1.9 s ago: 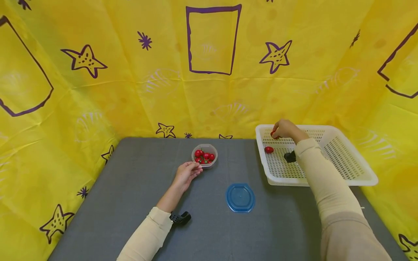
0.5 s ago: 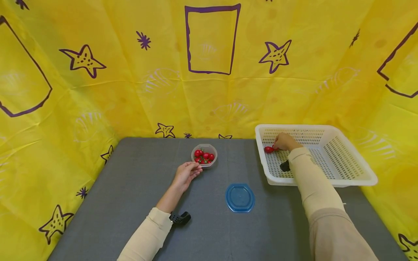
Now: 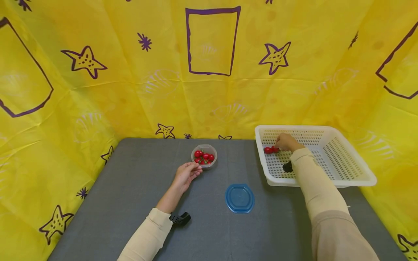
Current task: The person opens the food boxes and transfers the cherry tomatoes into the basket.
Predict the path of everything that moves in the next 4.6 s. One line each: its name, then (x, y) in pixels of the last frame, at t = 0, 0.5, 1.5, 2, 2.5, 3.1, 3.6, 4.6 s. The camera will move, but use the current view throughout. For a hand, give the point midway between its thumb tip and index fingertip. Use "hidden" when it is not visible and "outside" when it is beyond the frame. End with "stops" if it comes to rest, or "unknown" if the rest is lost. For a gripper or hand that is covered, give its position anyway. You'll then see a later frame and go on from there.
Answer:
right hand: (275, 148) (275, 141) (251, 129) (232, 133) (217, 140) (206, 146) (200, 154) (199, 163)

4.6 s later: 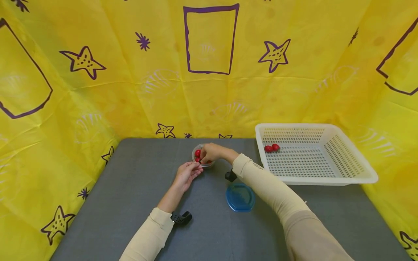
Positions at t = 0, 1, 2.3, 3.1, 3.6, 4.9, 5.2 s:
small cherry tomato with stem: hidden (203, 157) (214, 144) (230, 133) (246, 127) (282, 136) (283, 139)
right hand: (199, 163) (199, 159) (210, 144) (227, 131) (245, 125) (281, 135) (283, 138)

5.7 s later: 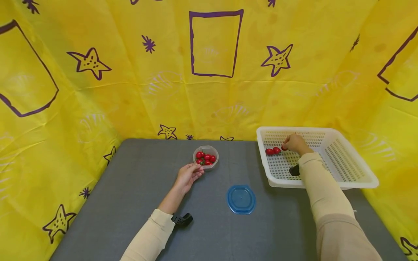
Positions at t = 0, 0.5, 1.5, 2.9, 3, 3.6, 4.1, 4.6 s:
right hand: (284, 147) (282, 150) (279, 140) (226, 134) (222, 135) (202, 147) (197, 152) (195, 157)

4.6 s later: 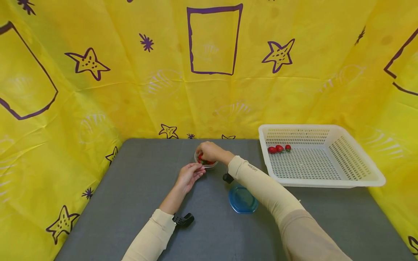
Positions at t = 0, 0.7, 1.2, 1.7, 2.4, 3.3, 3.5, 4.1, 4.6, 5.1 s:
cherry tomato with stem: (201, 154) (200, 155) (201, 153) (203, 151) (218, 141) (240, 127) (246, 124) (262, 123) (274, 127) (283, 136)
right hand: (196, 157) (195, 160) (196, 162) (198, 156) (214, 144) (236, 130) (243, 127) (258, 126) (271, 130) (281, 137)

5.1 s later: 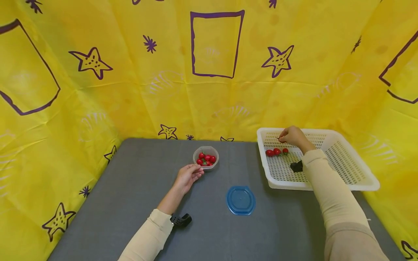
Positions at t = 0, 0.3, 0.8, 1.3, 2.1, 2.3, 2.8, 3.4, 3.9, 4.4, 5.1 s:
cherry tomato with stem: (281, 138) (287, 143) (294, 149) (292, 153) stops
right hand: (279, 140) (284, 143) (293, 148) (294, 155) (286, 144) (280, 139) (258, 131) (235, 134) (219, 142) (210, 149) (201, 159)

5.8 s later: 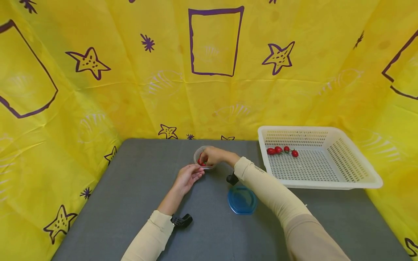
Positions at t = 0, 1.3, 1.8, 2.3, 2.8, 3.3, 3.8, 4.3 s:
red cherry tomato: (204, 161) (214, 150) (224, 140) (236, 133) (254, 130) (270, 130) (284, 133) (292, 138)
right hand: (201, 165) (210, 151) (221, 140) (234, 132) (252, 128) (269, 129) (283, 132) (291, 138)

